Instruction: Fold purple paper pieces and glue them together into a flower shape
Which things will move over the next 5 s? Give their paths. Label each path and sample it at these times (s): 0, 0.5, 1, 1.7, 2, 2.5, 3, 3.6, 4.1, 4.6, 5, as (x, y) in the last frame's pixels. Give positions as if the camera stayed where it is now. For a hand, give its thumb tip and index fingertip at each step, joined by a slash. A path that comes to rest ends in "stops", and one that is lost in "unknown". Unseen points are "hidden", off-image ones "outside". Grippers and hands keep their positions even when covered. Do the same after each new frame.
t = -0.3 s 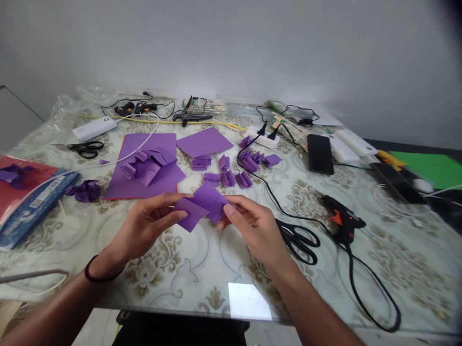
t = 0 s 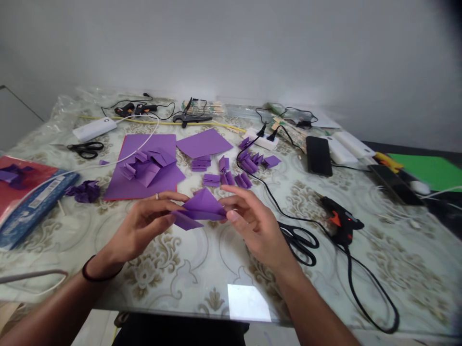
folded purple paper: (199, 210) (196, 218) (203, 216) (199, 222) (198, 223) (202, 216) (201, 225) (193, 228) (198, 229) (203, 231) (198, 226)
left hand: (179, 214)/(188, 217) (192, 230)/(200, 214) (193, 233)/(203, 211) (191, 228)/(196, 213) (189, 224)/(202, 209) (193, 223)/(194, 215) (198, 222)/(195, 212) (192, 217)/(181, 195) (183, 211)/(190, 205) (187, 212)/(198, 204) (179, 211)/(189, 201)
right hand: (223, 211)/(217, 189) (216, 210)/(214, 202) (217, 209)/(227, 185) (213, 216)/(216, 190) (211, 221)/(216, 205) (212, 217)/(216, 219) (208, 216)/(218, 187) (199, 224)/(195, 225) (207, 217)/(205, 216) (219, 207)/(208, 201) (216, 215)/(210, 198)

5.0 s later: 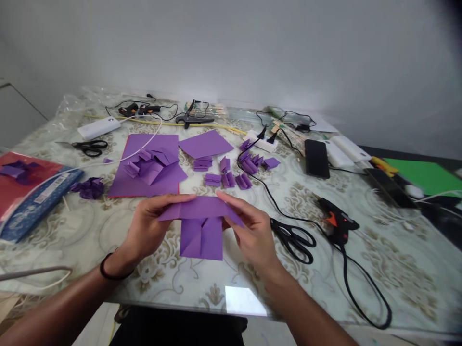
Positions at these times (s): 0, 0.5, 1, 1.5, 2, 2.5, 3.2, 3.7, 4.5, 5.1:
folded purple paper: (201, 222) (217, 225) (201, 219) (199, 222) (198, 222) (202, 231) (200, 236) (198, 228) (191, 213) (199, 224)
left hand: (183, 208)/(193, 198) (184, 232)/(201, 209) (192, 211)/(194, 195) (192, 208)/(191, 212) (189, 205)/(189, 201) (197, 221)/(194, 226) (197, 229)/(199, 227) (199, 226)/(192, 215) (190, 206)/(186, 195) (201, 218)/(190, 215)
right hand: (218, 212)/(214, 195) (231, 212)/(227, 197) (215, 207)/(215, 197) (213, 208)/(211, 211) (215, 208)/(212, 212) (211, 214)/(208, 216) (208, 216)/(206, 217) (205, 227)/(205, 221) (217, 220)/(210, 202) (211, 214)/(214, 214)

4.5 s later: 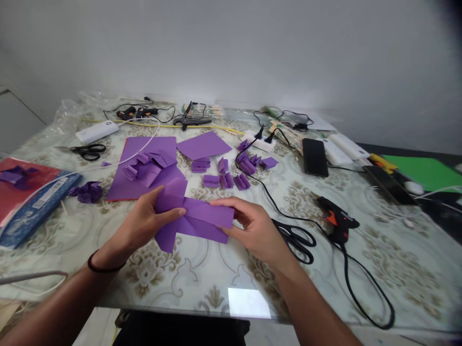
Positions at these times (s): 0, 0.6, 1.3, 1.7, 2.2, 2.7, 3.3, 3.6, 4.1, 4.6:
folded purple paper: (189, 215) (197, 227) (180, 204) (195, 226) (189, 223) (190, 219) (192, 225) (196, 224) (193, 227) (191, 227)
left hand: (188, 208)/(183, 197) (199, 220)/(188, 218) (180, 195)/(171, 188) (191, 218)/(184, 187) (189, 211)/(188, 196) (187, 206)/(180, 205) (190, 208)/(185, 210) (189, 213)/(189, 207) (187, 208)/(190, 193) (180, 201)/(182, 199)
right hand: (215, 222)/(208, 204) (209, 216)/(212, 216) (203, 222)/(202, 215) (219, 220)/(212, 222) (201, 213)/(203, 209) (194, 209)/(197, 210) (197, 208)/(202, 209) (201, 202)/(211, 200) (205, 202)/(201, 195) (203, 207)/(200, 193)

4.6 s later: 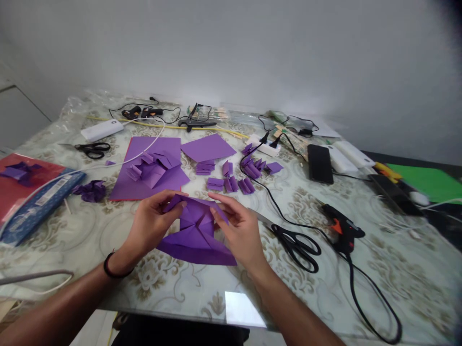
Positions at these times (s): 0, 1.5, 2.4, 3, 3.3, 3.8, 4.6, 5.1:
folded purple paper: (196, 231) (198, 227) (202, 248) (194, 247) (192, 250) (190, 248) (199, 229) (201, 228)
left hand: (185, 204)/(188, 201) (189, 212)/(192, 206) (196, 226)/(202, 220) (201, 226)/(198, 231) (201, 224)/(200, 230) (198, 219)/(199, 228) (195, 217)/(196, 207) (194, 225)/(197, 201)
right hand: (209, 210)/(206, 195) (218, 214)/(208, 210) (204, 218)/(204, 208) (201, 223)/(200, 224) (202, 223)/(201, 224) (201, 223)/(204, 229) (208, 214)/(211, 221) (209, 215)/(214, 218)

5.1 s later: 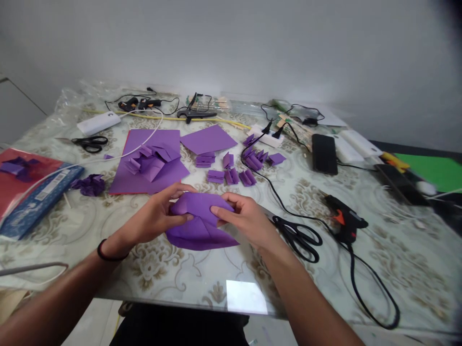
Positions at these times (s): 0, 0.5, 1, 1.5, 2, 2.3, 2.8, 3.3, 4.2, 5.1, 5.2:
folded purple paper: (201, 220) (202, 219) (199, 226) (198, 226) (199, 230) (199, 228) (192, 183) (199, 208) (193, 229) (192, 237) (193, 232)
left hand: (194, 218)/(197, 193) (193, 213)/(194, 213) (195, 211)/(196, 204) (190, 205)/(190, 213) (192, 208)/(196, 209) (190, 208)/(197, 206) (176, 186)/(173, 174) (197, 210)/(194, 207) (199, 211)/(198, 211) (196, 222)/(198, 204) (199, 221)/(197, 209)
right hand: (208, 208)/(213, 210) (208, 210)/(214, 210) (206, 210)/(209, 213) (205, 212)/(209, 215) (207, 207)/(205, 213) (210, 207)/(208, 215) (252, 195)/(218, 175) (201, 213)/(202, 211) (202, 207)/(212, 224) (206, 218)/(200, 219) (205, 217)/(200, 211)

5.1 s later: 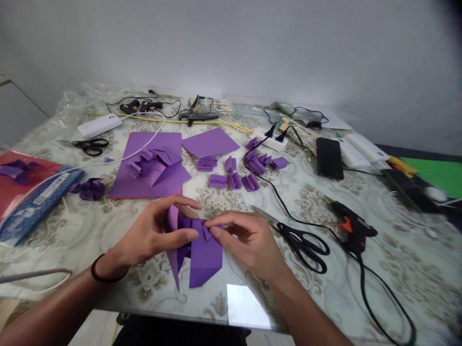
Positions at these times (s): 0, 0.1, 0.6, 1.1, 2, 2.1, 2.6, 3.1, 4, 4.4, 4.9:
folded purple paper: (193, 247) (195, 242) (196, 242) (203, 253) (205, 257) (203, 253) (205, 245) stops
left hand: (199, 231)/(201, 211) (201, 230)/(199, 216) (198, 221)/(194, 221) (203, 229)/(204, 241) (206, 242)/(203, 250) (205, 237)/(200, 245) (202, 232)/(198, 239) (201, 225)/(197, 235) (201, 227)/(201, 212) (201, 226)/(188, 237) (203, 232)/(189, 239)
right hand: (209, 227)/(202, 228) (208, 226)/(202, 219) (214, 219)/(207, 217) (212, 229)/(205, 229) (206, 226)/(205, 233) (204, 228)/(204, 232) (207, 227)/(207, 233) (205, 228)/(203, 225) (202, 230)/(205, 221) (202, 229)/(214, 238) (202, 228)/(213, 237)

